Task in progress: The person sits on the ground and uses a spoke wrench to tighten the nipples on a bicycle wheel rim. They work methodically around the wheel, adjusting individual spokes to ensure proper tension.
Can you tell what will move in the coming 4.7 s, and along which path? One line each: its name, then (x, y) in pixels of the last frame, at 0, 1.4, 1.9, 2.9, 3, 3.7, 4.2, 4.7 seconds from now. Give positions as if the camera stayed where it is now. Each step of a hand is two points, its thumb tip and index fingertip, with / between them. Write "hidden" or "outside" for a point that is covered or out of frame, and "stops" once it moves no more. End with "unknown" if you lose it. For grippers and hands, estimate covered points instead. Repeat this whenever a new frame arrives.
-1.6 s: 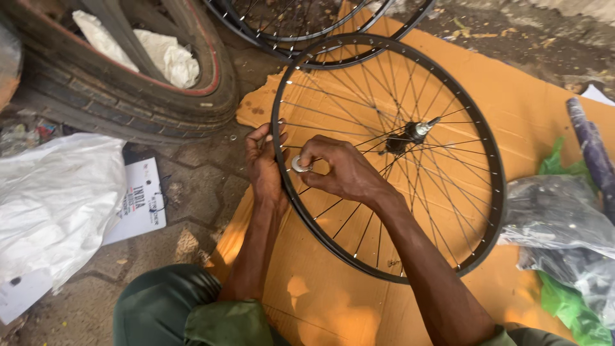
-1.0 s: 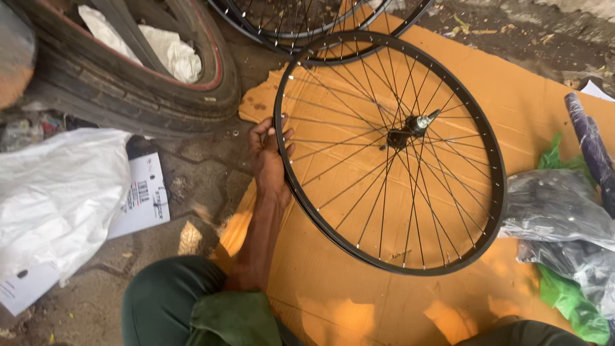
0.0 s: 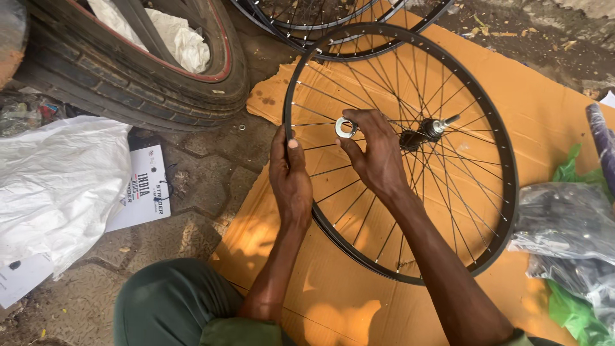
round silver spoke wrench: (346, 127) (314, 142) (301, 146) (298, 146) (301, 147) (314, 139) (302, 148) (296, 143)
left hand: (292, 135)/(286, 117) (277, 139)/(287, 158) (274, 135)/(284, 157) (276, 148)/(288, 158) (277, 147)/(288, 153) (276, 139)/(285, 146) (276, 147)/(288, 146) (277, 140)/(290, 144)
right hand: (338, 140)/(345, 115) (312, 158)/(309, 137) (305, 159)/(313, 150) (301, 157)/(290, 132) (304, 160)/(301, 135) (311, 154)/(316, 141) (306, 158)/(295, 145) (292, 148)/(299, 144)

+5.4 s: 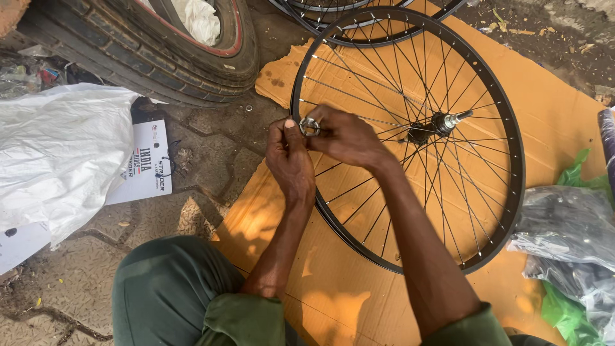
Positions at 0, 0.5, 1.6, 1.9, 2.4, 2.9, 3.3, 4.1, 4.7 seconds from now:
round silver spoke wrench: (309, 126) (311, 125) (328, 119) (318, 120) (311, 121) (311, 120) (311, 117) (311, 119) (311, 123)
left hand: (288, 121)/(299, 128) (288, 122)/(298, 122) (295, 121)/(303, 119) (294, 122)/(302, 119) (290, 121)/(299, 119) (291, 120)/(297, 129) (291, 120)/(299, 126) (292, 117)/(301, 107) (290, 120)/(299, 111)
right hand: (308, 144)/(312, 130) (309, 131)/(314, 125) (323, 133)/(319, 110) (320, 130)/(326, 122) (323, 125)/(326, 115) (311, 128)/(327, 111) (304, 132)/(313, 121) (306, 135)/(305, 111) (313, 140)/(317, 132)

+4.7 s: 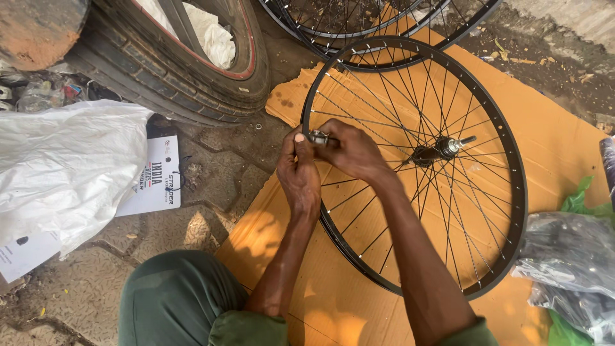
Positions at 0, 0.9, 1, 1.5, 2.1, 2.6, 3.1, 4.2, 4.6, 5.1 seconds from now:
round silver spoke wrench: (319, 137) (319, 135) (318, 134) (318, 132) (331, 113) (324, 112) (334, 99) (320, 157) stops
left hand: (300, 135)/(309, 126) (298, 135)/(308, 128) (298, 135)/(307, 127) (298, 134)/(307, 127) (301, 136)/(310, 130) (300, 135)/(308, 128) (301, 133)/(308, 130) (297, 129)/(298, 161) (296, 128)/(297, 159) (298, 128)/(300, 155)
right hand: (320, 154)/(325, 147) (312, 149)/(319, 141) (318, 148)/(322, 139) (315, 143)/(323, 137) (327, 121)/(324, 107) (317, 124)/(326, 108) (331, 108)/(336, 104) (325, 160)/(330, 156) (323, 164)/(334, 149) (319, 167)/(329, 163)

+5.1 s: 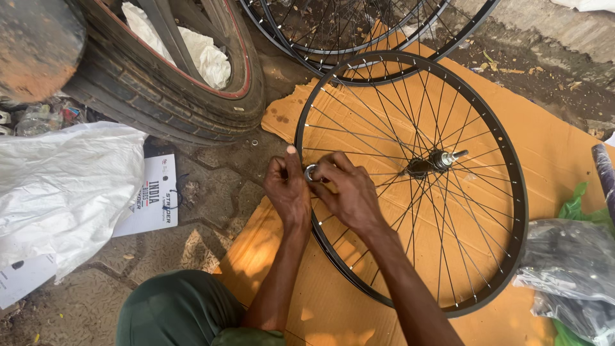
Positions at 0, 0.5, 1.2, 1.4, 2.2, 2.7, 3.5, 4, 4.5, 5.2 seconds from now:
round silver spoke wrench: (313, 173) (319, 149) (310, 157) (310, 157) (309, 155) (310, 153) (328, 165) (310, 174) (310, 161) (327, 151)
left hand: (290, 148)/(293, 175) (291, 147)/(300, 156) (290, 149)/(301, 156) (291, 149)/(301, 157) (290, 148)/(301, 157) (289, 146)/(300, 157) (291, 142)/(300, 160) (288, 144)/(299, 155) (293, 144)/(300, 137) (290, 143)/(293, 167)
right hand: (312, 186)/(321, 182) (322, 164)/(321, 142) (305, 173)/(310, 160) (309, 165)/(317, 157) (310, 174)/(314, 154) (308, 164)/(312, 158) (324, 183)/(324, 159) (314, 182)/(318, 171) (317, 166)/(314, 161) (323, 163)/(330, 132)

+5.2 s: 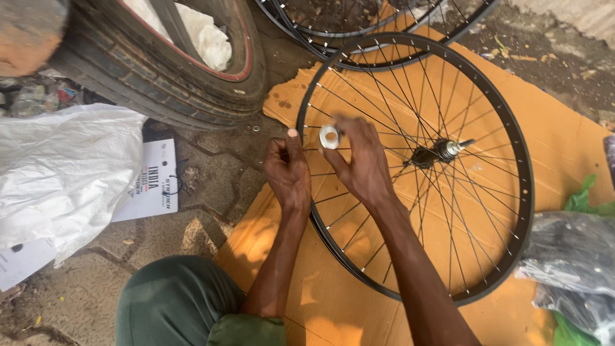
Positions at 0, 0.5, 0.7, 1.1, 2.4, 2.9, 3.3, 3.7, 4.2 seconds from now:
round silver spoke wrench: (330, 136) (313, 151) (311, 148) (310, 149) (310, 150) (318, 150) (314, 146) (314, 146) (328, 142)
right hand: (325, 149)/(333, 117) (316, 162)/(324, 159) (311, 162)/(314, 154) (304, 169)/(306, 150) (305, 160)/(315, 140) (311, 160)/(312, 139) (311, 158)/(318, 149) (312, 168)/(319, 149) (321, 157)/(327, 132)

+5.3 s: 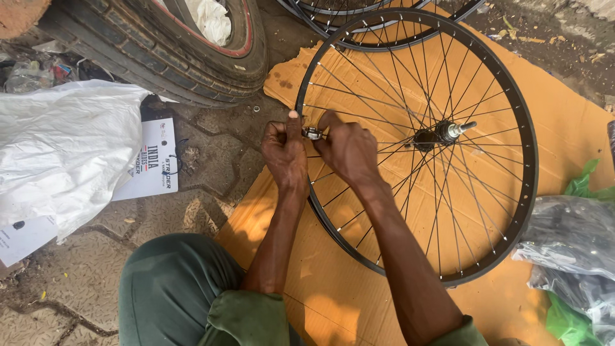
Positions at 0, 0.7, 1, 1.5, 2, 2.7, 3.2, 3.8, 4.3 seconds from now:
round silver spoke wrench: (311, 133) (308, 128) (309, 134) (311, 133) (318, 132) (310, 118) (309, 121) (307, 125) (315, 120)
left hand: (291, 113)/(293, 137) (291, 112)/(294, 135) (290, 113)/(292, 136) (290, 113)/(291, 137) (289, 112)/(290, 137) (291, 113)/(299, 122) stops
right hand: (321, 143)/(328, 132) (305, 138)/(311, 130) (311, 138)/(319, 129) (310, 143)/(318, 135) (312, 145)/(320, 135) (309, 130)/(315, 125) (313, 130)/(315, 131) (311, 134)/(314, 131) (304, 132)/(310, 120)

